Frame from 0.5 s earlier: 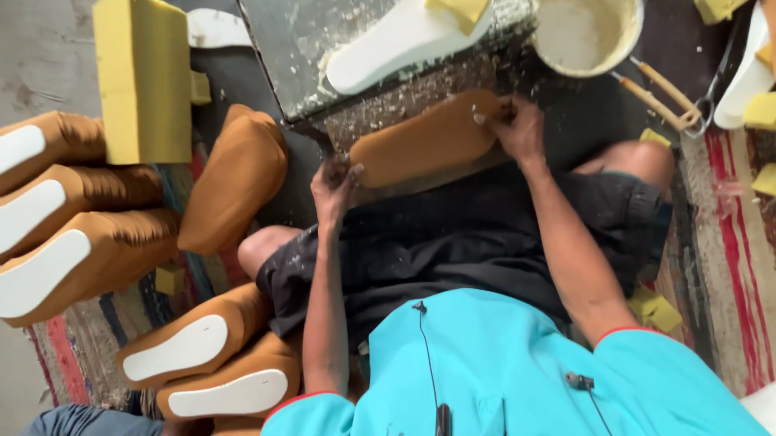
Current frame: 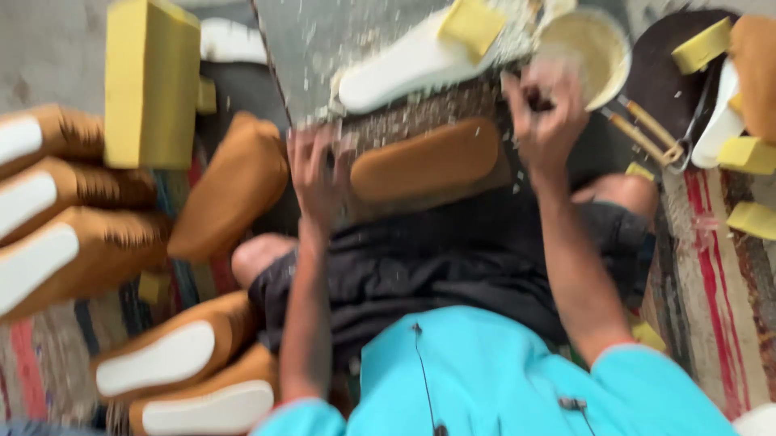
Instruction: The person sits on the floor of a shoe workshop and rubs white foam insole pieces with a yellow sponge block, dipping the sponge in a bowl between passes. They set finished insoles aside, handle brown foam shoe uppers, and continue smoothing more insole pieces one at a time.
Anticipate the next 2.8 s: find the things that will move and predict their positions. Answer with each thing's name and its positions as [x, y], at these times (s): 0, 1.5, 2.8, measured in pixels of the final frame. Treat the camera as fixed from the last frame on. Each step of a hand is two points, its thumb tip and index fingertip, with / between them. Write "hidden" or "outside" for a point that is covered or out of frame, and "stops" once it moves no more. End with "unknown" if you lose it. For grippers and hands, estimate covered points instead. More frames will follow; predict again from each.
small yellow sponge block: [472, 27] [478, 8] [428, 60]
left hand: [348, 145]/[335, 127] [359, 115]/[362, 105] [337, 123]/[346, 101]
right hand: [501, 77]/[525, 74] [468, 58]/[465, 35] [449, 77]/[421, 57]

